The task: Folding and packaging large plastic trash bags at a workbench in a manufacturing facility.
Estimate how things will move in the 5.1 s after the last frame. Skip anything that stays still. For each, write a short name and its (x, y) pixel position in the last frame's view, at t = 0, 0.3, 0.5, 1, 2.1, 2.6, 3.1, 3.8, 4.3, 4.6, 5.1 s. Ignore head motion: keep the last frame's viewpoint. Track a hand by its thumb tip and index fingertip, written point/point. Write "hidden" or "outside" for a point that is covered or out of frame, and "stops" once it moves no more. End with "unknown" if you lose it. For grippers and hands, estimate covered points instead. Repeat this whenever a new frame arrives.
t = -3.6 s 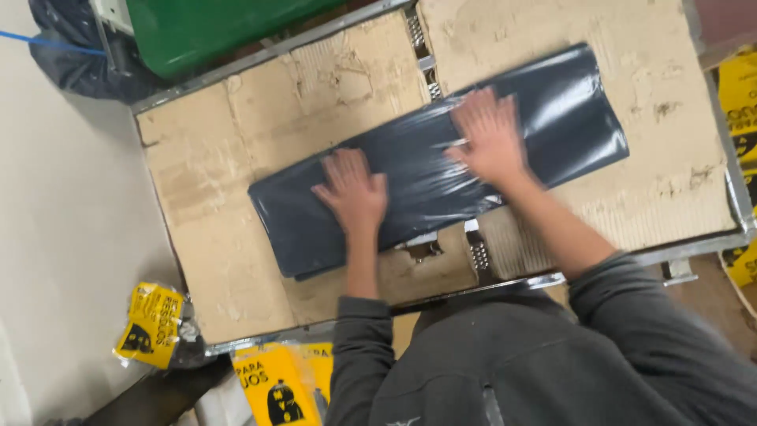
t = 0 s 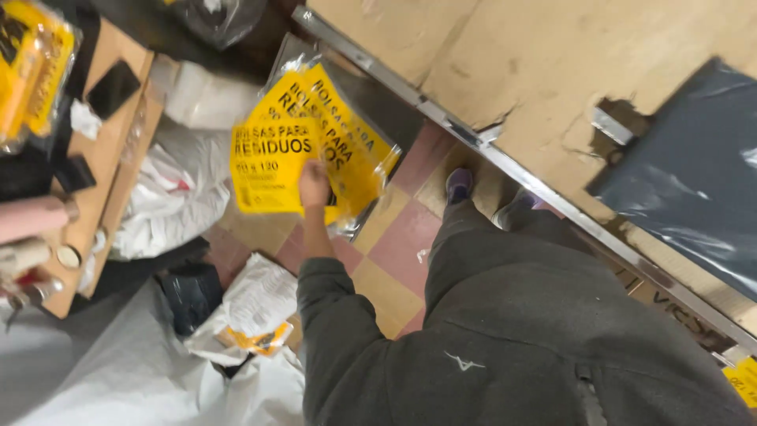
black trash bag stack: hidden hidden (630, 208) (585, 205) (571, 137) (493, 188) (499, 194) (662, 369) outside outside hidden
yellow printed packaging sleeve: (279, 166) (320, 126) (360, 41) (430, 17) (438, 35) (480, 41) (488, 93) outside outside outside outside
left hand: (323, 163)/(323, 162) (359, 89)/(358, 85) (449, 64)/(454, 58) (461, 114)/(460, 91) (434, 147)/(429, 137) (412, 158)/(417, 133) (419, 206)/(428, 184) (458, 365)/(474, 357) outside outside (560, 303)/(563, 291)

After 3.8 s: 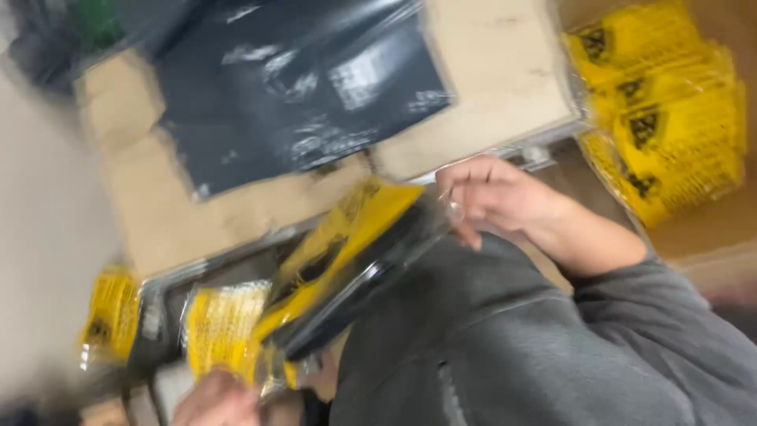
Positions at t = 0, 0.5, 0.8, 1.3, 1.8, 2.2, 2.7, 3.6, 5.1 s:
black trash bag stack: (361, 284) (570, 308) outside hidden hidden hidden hidden hidden hidden
yellow printed packaging sleeve: (337, 260) (709, 297) outside (731, 73) (731, 73) (731, 73) (731, 73) hidden hidden
black trash bag stack: (296, 83) (296, 83) (296, 83) (296, 83) (389, 63) (423, 46) (395, 91) (379, 76) (388, 165)
left hand: (243, 400)/(237, 387) (454, 350)/(466, 349) (524, 321)/(530, 312) (360, 274)/(358, 263) (465, 256)/(471, 247) (511, 145)/(510, 148) (313, 243)/(318, 241) (258, 180)/(239, 176) (366, 170)/(330, 146)
right hand: (457, 195)/(448, 200) (620, 335)/(614, 297) outside (594, 103)/(595, 91) (528, 43)/(528, 47) (620, 1)/outside (582, 135)/(570, 141) (586, 19)/(588, 18) (421, 138)/(403, 107)

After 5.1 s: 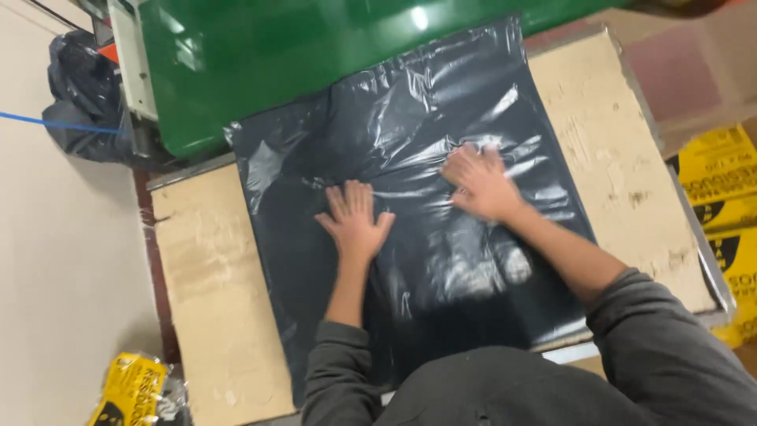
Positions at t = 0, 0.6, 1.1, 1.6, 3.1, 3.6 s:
black trash bag stack: (414, 213) (383, 190) (402, 224) (408, 216) (450, 230) (493, 221)
left hand: (391, 216)/(363, 184) (319, 159)/(310, 140) (238, 213)/(225, 197) (236, 182)/(232, 171) (349, 254)/(312, 233) (406, 310)/(403, 304)
right hand: (452, 200)/(443, 166) (477, 62)/(481, 38) (519, 142)/(518, 130) unknown

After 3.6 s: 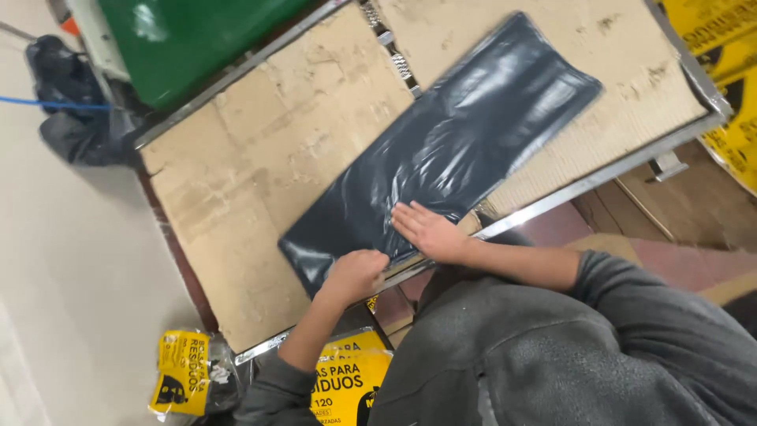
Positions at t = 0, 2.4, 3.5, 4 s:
black trash bag stack: (444, 160) (433, 144) (367, 65) (485, 127)
yellow printed packaging sleeve: (345, 388) (179, 350) (222, 96) (227, 156)
left hand: (379, 269)/(375, 265) (210, 326)/(210, 322) (305, 168)/(301, 163) (318, 174)/(306, 178)
right hand: (414, 247)/(396, 215) (470, 143)/(492, 140) (387, 64)/(385, 55) (547, 140)/(549, 122)

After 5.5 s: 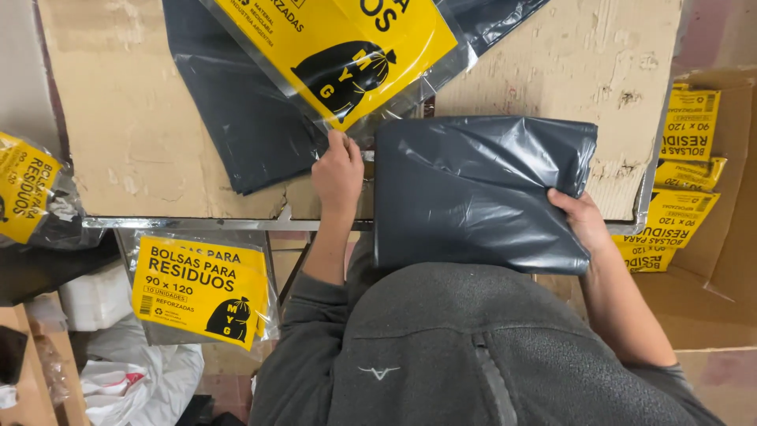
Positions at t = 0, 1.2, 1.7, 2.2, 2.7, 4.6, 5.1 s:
black trash bag stack: (483, 193) (458, 165) (461, 169) (447, 172) (483, 162) hidden hidden
yellow printed packaging sleeve: (343, 41) (385, 27) (406, 36) (392, 43) (505, 68) hidden hidden
black trash bag stack: (260, 95) (260, 95) (260, 95) (260, 95) (260, 95) (260, 95) (506, 86)
left hand: (352, 140)/(345, 142) (373, 142)/(370, 144) (375, 160)/(373, 157) (368, 159)/(363, 160) (402, 176)/(400, 170) (511, 233)/(507, 240) (484, 162)/(493, 154)
right hand: (551, 193)/(547, 184) (502, 74)/(499, 80) (521, 138)/(529, 142) (489, 99)/(490, 95) (558, 174)/(557, 174) unknown

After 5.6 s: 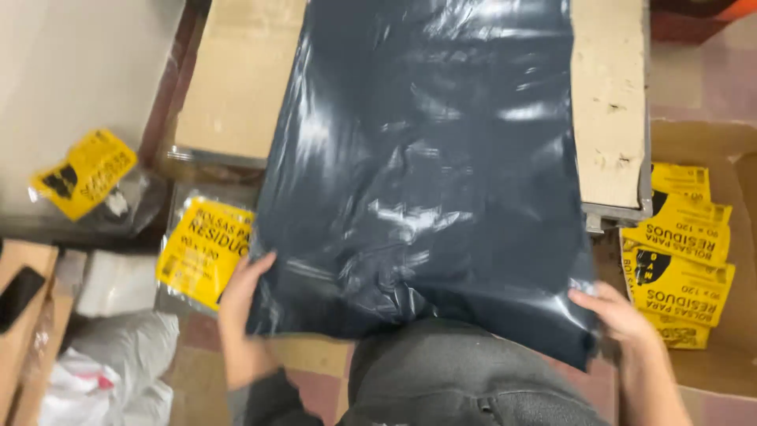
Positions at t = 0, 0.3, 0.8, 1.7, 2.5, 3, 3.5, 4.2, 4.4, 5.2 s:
black trash bag stack: (426, 172) (462, 157) (470, 88) (439, 137) (427, 186) (452, 140) (435, 171) (457, 209) (469, 198) (500, 191)
left hand: (271, 255)/(278, 247) (237, 230)/(256, 226) (327, 150)/(306, 164) (461, 109)/(456, 76) (261, 115)/(250, 114) (290, 104)/(290, 92) (420, 200)/(416, 169) (347, 235)/(308, 201) (370, 260)/(375, 234) (429, 193)/(418, 195)
right hand: (573, 296)/(567, 293) (715, 244)/(704, 256) (618, 151)/(616, 165) (554, 60)/(591, 44) (585, 113)/(570, 110) (639, 133)/(640, 131) (442, 195)/(450, 166) (540, 190)/(578, 176) (429, 256)/(434, 212) (527, 238)/(510, 238)

